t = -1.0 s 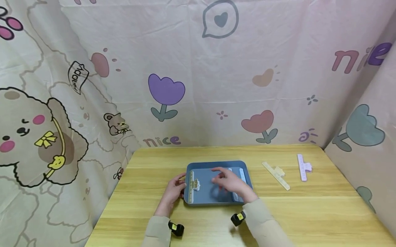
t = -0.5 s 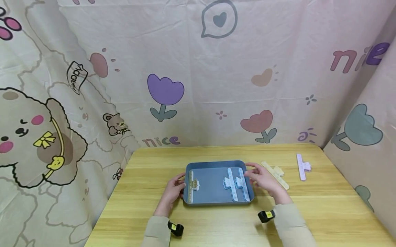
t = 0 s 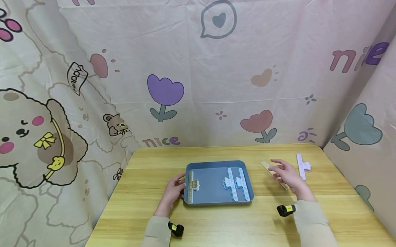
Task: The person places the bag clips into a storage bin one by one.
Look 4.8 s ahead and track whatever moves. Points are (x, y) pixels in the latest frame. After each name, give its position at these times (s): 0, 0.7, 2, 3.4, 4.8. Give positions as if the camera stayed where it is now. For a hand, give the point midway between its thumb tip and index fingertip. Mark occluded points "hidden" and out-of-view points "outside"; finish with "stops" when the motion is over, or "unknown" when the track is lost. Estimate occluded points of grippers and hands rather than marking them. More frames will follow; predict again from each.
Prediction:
pale yellow bag clip: (275, 175) (275, 175) (269, 178) (263, 178) (228, 168)
right hand: (269, 164) (285, 167) (273, 174) (269, 175) (232, 165)

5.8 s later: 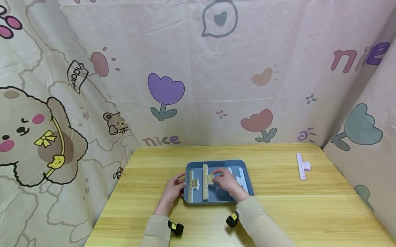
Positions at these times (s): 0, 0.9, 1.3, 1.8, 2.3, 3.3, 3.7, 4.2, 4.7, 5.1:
lavender bag clip: (302, 167) (302, 167) (302, 167) (302, 167) (302, 167) (302, 167) (302, 166) (298, 166) (293, 167) (293, 168)
right hand: (208, 178) (204, 183) (216, 179) (249, 171) (282, 167) (313, 164) (312, 166) (308, 167) (300, 168) (298, 169)

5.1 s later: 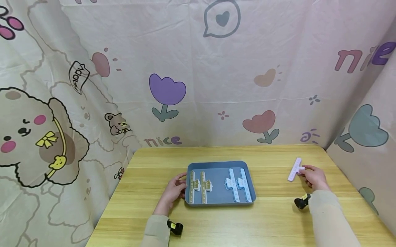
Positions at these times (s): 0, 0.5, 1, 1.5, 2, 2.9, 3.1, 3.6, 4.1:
lavender bag clip: (296, 169) (293, 170) (278, 169) (264, 166) (252, 167) (227, 177) (223, 179) (217, 184) (215, 186)
right hand: (301, 170) (298, 171) (282, 168) (267, 165) (256, 165) (228, 174) (224, 176) (218, 181) (217, 183)

